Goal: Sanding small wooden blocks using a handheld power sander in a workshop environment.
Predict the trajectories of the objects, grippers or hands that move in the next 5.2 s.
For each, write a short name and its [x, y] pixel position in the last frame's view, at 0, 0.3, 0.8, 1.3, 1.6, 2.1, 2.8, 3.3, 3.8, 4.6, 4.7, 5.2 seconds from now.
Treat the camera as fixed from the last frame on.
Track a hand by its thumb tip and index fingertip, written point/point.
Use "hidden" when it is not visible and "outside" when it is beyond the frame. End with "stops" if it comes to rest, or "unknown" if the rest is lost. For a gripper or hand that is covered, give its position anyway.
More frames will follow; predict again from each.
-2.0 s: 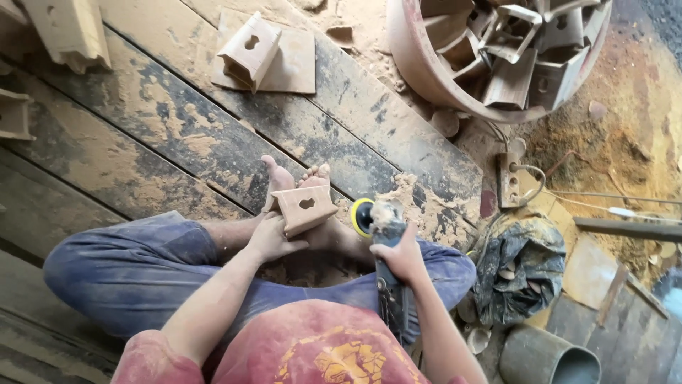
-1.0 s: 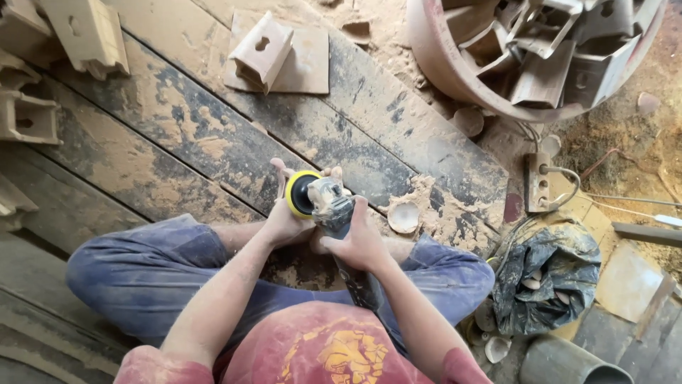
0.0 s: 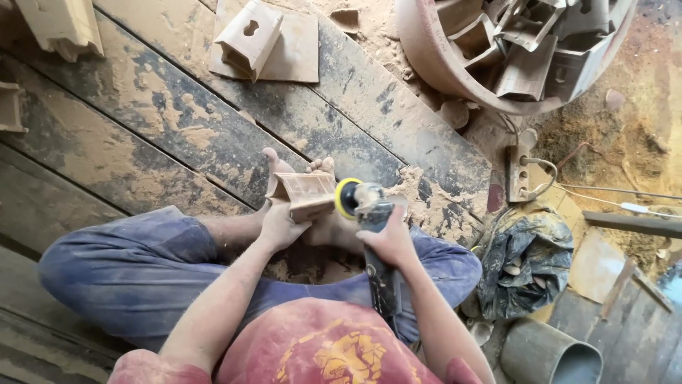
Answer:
power sander with yellow disc: [374, 226] [334, 240] [347, 238] [389, 231] [385, 233] [350, 214] [372, 222] [369, 226] [343, 236] [370, 232] [383, 232] [386, 236]
hollow wooden block with keyhole: [304, 194] [303, 192] [305, 199] [309, 201] [304, 201] [293, 184] [302, 191] [303, 194] [300, 198] [308, 202] [309, 202] [304, 194]
left hand: [312, 220]/[304, 214] [309, 224]/[297, 218] [321, 226]/[307, 222] [320, 228]/[301, 218] [302, 221]/[289, 195] [307, 215]/[298, 189] [311, 218]/[302, 204] [312, 221]/[302, 214] [298, 225]/[294, 224] [311, 225]/[300, 221] [311, 227]/[299, 218] [309, 215]/[288, 189]
right hand: [360, 235]/[388, 212] [318, 262]/[343, 225] [333, 261]/[358, 228] [371, 237]/[402, 219] [368, 244]/[399, 224] [334, 231]/[360, 200] [351, 230]/[383, 208] [352, 234]/[382, 211] [324, 257]/[353, 224] [352, 245]/[380, 220] [366, 239]/[396, 218] [370, 247]/[401, 226]

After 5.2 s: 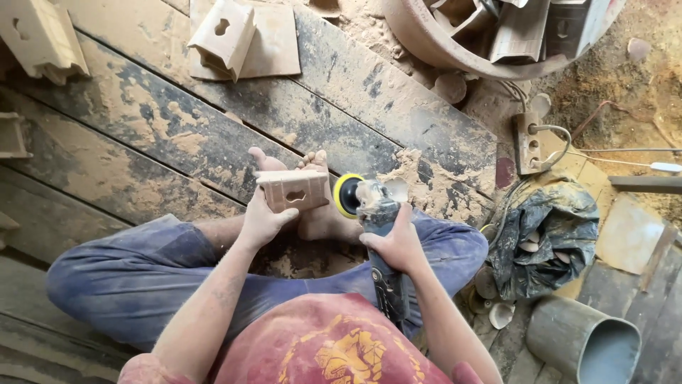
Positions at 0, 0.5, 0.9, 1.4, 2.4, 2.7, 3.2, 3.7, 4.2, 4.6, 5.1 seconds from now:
power sander with yellow disc: [378, 224] [316, 206] [369, 207] [344, 215] [325, 237] [358, 221] [379, 227] [343, 206] [360, 201] [318, 217] [331, 230]
hollow wooden block with keyhole: [294, 190] [278, 193] [296, 189] [285, 190] [302, 195] [297, 200] [294, 201] [283, 180] [291, 183] [285, 182] [292, 186]
left hand: [301, 210]/[278, 186] [299, 210]/[299, 192] [299, 213]/[297, 202] [300, 213]/[292, 212] [302, 224]/[291, 220] [308, 224]/[297, 218] [305, 214]/[288, 194] [297, 206]/[288, 178] [304, 206]/[295, 188] [299, 217]/[290, 212] [298, 218]/[288, 217]
right hand: [362, 237]/[394, 211] [299, 218]/[325, 183] [353, 212]/[381, 189] [325, 234]/[354, 201] [312, 260]/[335, 223] [342, 233]/[365, 204] [361, 240]/[394, 215] [329, 223]/[356, 192] [340, 211]/[369, 185] [304, 243]/[326, 205] [312, 252]/[337, 215]

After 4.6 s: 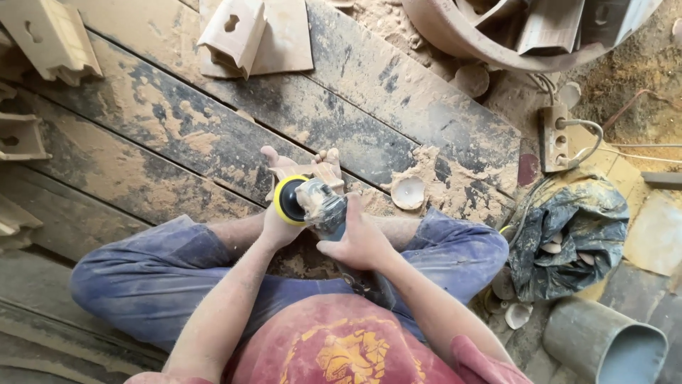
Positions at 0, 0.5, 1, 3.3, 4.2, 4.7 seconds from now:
power sander with yellow disc: [332, 221] [345, 234] [378, 228] [435, 236] [428, 245] [424, 250]
hollow wooden block with keyhole: [298, 179] [306, 181] [314, 189] outside stops
left hand: [313, 215]/[303, 210] [311, 215]/[301, 214] [315, 215]/[304, 215] [299, 162]/[310, 158] [260, 207]/[328, 197] [264, 198]/[336, 193]
right hand: [317, 248]/[340, 207] [325, 258]/[352, 218] [360, 238]/[390, 210] [418, 249]/[444, 227] [408, 262]/[444, 235] [404, 268]/[441, 237]

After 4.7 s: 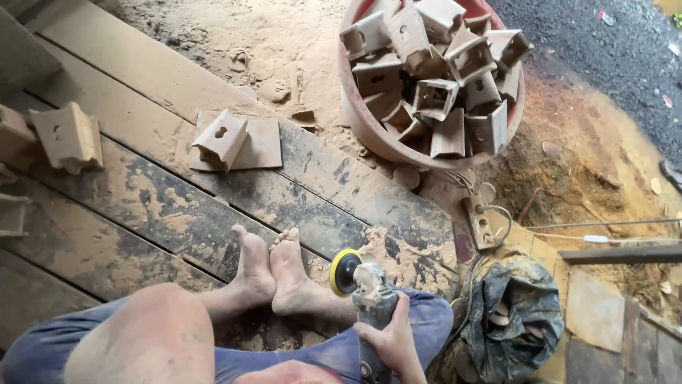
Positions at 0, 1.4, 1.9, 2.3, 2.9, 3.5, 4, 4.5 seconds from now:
power sander with yellow disc: [374, 309] [372, 277] [338, 274] [323, 266] [300, 265] [316, 268] [342, 266] [307, 278]
hollow wooden block with keyhole: [221, 139] [252, 173] [271, 250] [270, 253] [258, 252] [266, 245] [278, 249] [270, 248]
left hand: [231, 247]/[293, 249] [250, 173]/[248, 164] [268, 257]/[269, 240] [271, 274]/[266, 246] [270, 286]/[279, 259] [284, 272]/[280, 257] [286, 277]/[279, 274] [279, 275]/[268, 278]
right hand: [357, 327]/[388, 297] [358, 296]/[376, 272] [322, 286]/[346, 259] [307, 277]/[331, 248] [285, 281]/[311, 248] [296, 283]/[323, 250] [321, 276]/[349, 252] [293, 296]/[318, 262]

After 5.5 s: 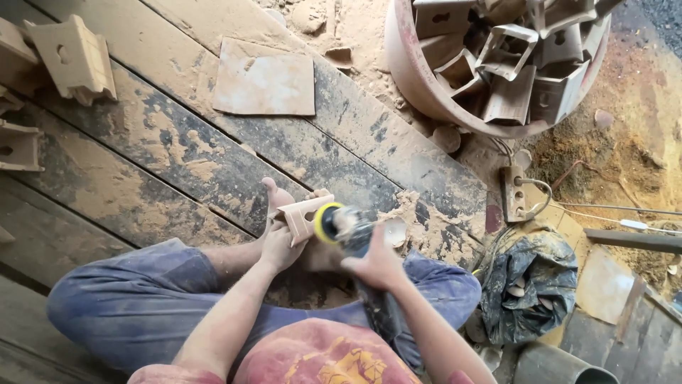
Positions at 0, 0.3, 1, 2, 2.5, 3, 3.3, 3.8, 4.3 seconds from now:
power sander with yellow disc: [361, 246] [343, 253] [388, 246] [382, 245] [348, 247] [324, 267] [373, 252] [344, 258] [395, 251]
left hand: [308, 239]/[301, 238] [305, 241]/[298, 238] [313, 238]/[292, 205] [311, 239]/[309, 228] [310, 243]/[303, 235] [306, 247]/[296, 241] [311, 251]/[298, 242] [304, 250]/[298, 246] [310, 244]/[300, 222]
right hand: [343, 262]/[371, 232] [329, 274]/[352, 238] [370, 256]/[400, 235] [365, 250]/[392, 231] [333, 265]/[357, 238] [317, 287]/[334, 251] [356, 264]/[383, 242] [333, 279]/[355, 248] [379, 262]/[409, 244]

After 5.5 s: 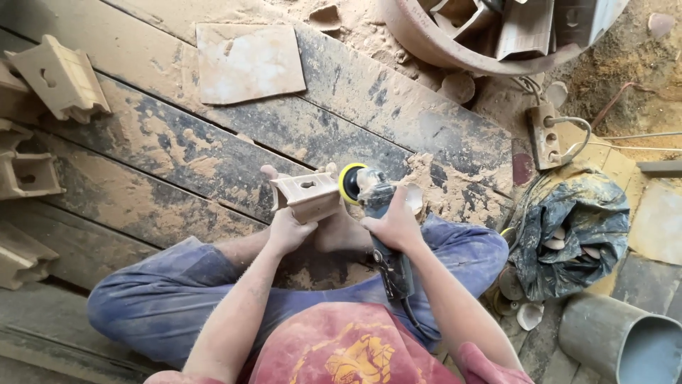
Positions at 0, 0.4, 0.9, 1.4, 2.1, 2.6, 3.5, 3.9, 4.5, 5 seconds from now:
power sander with yellow disc: [378, 210] [333, 230] [345, 242] [380, 228] [363, 240] [387, 233] [400, 243] [384, 227] [325, 218] [370, 218]
hollow wooden block with keyhole: [308, 195] [303, 191] [306, 198] [312, 208] [310, 208] [318, 213] [313, 216] [311, 193] [315, 185] [306, 192]
left hand: [317, 220]/[313, 209] [316, 222]/[308, 220] [318, 226]/[303, 225] [320, 226]/[309, 224] [325, 222]/[313, 224] [319, 225]/[315, 224] [314, 232]/[308, 221] [325, 214]/[281, 165] [325, 210]/[313, 180] [322, 218]/[318, 208]
right hand: [361, 224]/[389, 195] [326, 255]/[346, 217] [333, 264]/[356, 226] [363, 241]/[391, 214] [350, 262]/[373, 231] [369, 248]/[395, 218] [381, 260]/[416, 230] [367, 242]/[400, 212] [315, 239]/[335, 199] [353, 235]/[383, 206]

